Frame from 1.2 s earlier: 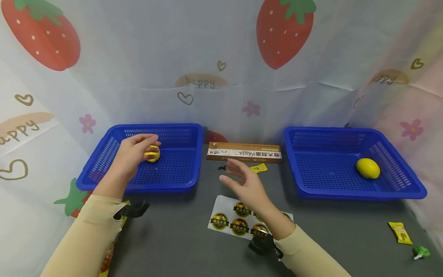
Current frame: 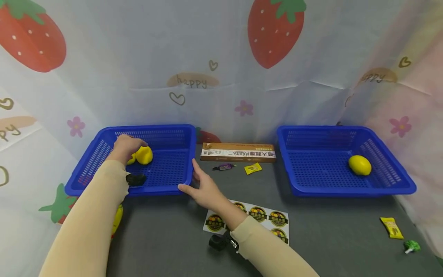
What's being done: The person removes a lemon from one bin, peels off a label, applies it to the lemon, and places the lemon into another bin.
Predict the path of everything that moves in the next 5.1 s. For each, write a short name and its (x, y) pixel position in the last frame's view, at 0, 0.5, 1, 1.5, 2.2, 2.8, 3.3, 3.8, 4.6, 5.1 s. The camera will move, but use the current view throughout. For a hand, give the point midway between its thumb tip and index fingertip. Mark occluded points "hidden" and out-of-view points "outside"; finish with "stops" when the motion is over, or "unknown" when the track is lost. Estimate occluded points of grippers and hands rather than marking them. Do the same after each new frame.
yellow lemon: (145, 155) (152, 156) (155, 153) (157, 144) (177, 156) (206, 169) (230, 178) (243, 183) (245, 185) (245, 187)
left hand: (143, 143) (152, 150) (159, 149) (164, 138) (182, 147) (201, 159) (220, 170) (233, 174) (234, 177) (232, 179)
right hand: (187, 168) (187, 168) (187, 168) (188, 168) (194, 160) (215, 166) (234, 172) (243, 177) stops

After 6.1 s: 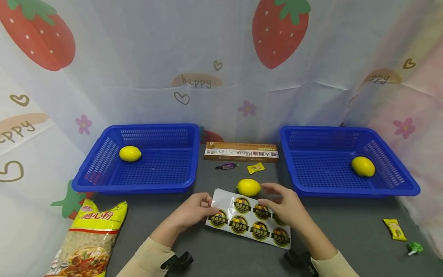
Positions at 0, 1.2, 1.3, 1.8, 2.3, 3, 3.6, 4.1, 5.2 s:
white sheet of round stickers: (249, 219) (243, 208) (243, 209) (252, 210) (254, 211) (254, 211) (253, 210) (255, 215) (251, 227)
round black and gold sticker: (218, 219) (228, 209) (227, 211) (222, 206) (221, 199) (222, 197) (221, 195) (217, 191) (221, 198)
left hand: (214, 205) (226, 195) (228, 196) (222, 188) (228, 198) (228, 199) (224, 197) (214, 191) (216, 191)
right hand: (253, 189) (240, 202) (241, 202) (255, 201) (257, 202) (257, 202) (257, 203) (255, 206) (243, 209)

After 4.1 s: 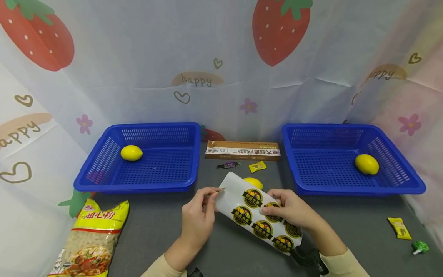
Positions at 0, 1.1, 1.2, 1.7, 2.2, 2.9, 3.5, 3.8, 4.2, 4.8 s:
yellow lemon: (253, 184) (253, 184) (253, 184) (253, 184) (249, 187) (249, 187) (248, 185) (248, 189) stops
white sheet of round stickers: (257, 214) (252, 226) (253, 224) (254, 221) stops
round black and gold sticker: (218, 190) (222, 197) (221, 196) (220, 197) (221, 197) (224, 195) (228, 190) (230, 190) stops
left hand: (215, 190) (217, 190) (217, 190) (217, 185) (217, 187) (219, 189) (222, 184) (225, 182) (226, 182) (228, 184)
right hand: (257, 205) (245, 208) (246, 207) (249, 204) (251, 190) (240, 182) (244, 173) (242, 176) stops

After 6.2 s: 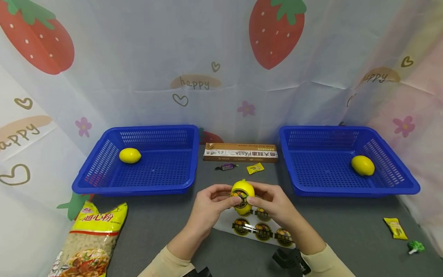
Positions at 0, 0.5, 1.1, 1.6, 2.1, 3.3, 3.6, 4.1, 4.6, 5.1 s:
yellow lemon: (242, 197) (240, 197) (241, 197) (243, 195) (240, 196) (243, 197) (245, 197) (255, 195) (282, 183) (309, 170)
round black and gold sticker: (239, 199) (240, 199) (240, 201) (243, 198) (238, 198) (241, 197) (245, 197) (256, 194) (286, 180) (314, 166)
left hand: (233, 189) (233, 191) (231, 190) (230, 189) (233, 191) (233, 187) (236, 188) (246, 186) (273, 175) (299, 165)
right hand: (240, 188) (239, 187) (241, 188) (242, 185) (240, 187) (252, 184) (281, 178) (372, 165) (400, 177) (395, 177)

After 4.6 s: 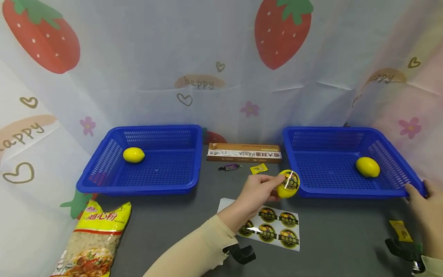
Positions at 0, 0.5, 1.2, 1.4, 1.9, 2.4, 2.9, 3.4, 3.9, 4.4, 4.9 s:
yellow lemon: (287, 184) (315, 171) (378, 184) stops
round black and gold sticker: (291, 181) (319, 167) hidden hidden hidden hidden hidden hidden hidden hidden hidden
left hand: (277, 175) (303, 166) (301, 159) (298, 159) (286, 159) (273, 158) (251, 160) (229, 156) (195, 138) (168, 130) (153, 123)
right hand: (406, 179) (401, 179) (397, 181) (401, 180) (401, 179) (405, 178) (393, 169) (339, 158) (284, 160) (233, 165) (205, 166)

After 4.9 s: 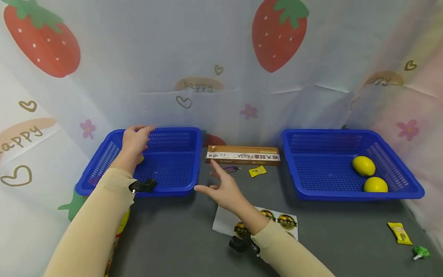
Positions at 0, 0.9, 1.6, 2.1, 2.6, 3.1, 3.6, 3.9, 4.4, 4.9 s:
yellow lemon: (140, 159) (140, 159) (137, 159) (141, 152) (146, 142) (172, 148) (195, 166) (207, 171) (231, 183) (244, 186)
left hand: (152, 126) (140, 144) (139, 153) (144, 147) (150, 135) (171, 140) (194, 157) (205, 162) (223, 173) (234, 179)
right hand: (203, 168) (192, 169) (192, 170) (192, 170) (192, 170) (193, 170) (206, 166) (215, 171) (232, 177) (246, 179)

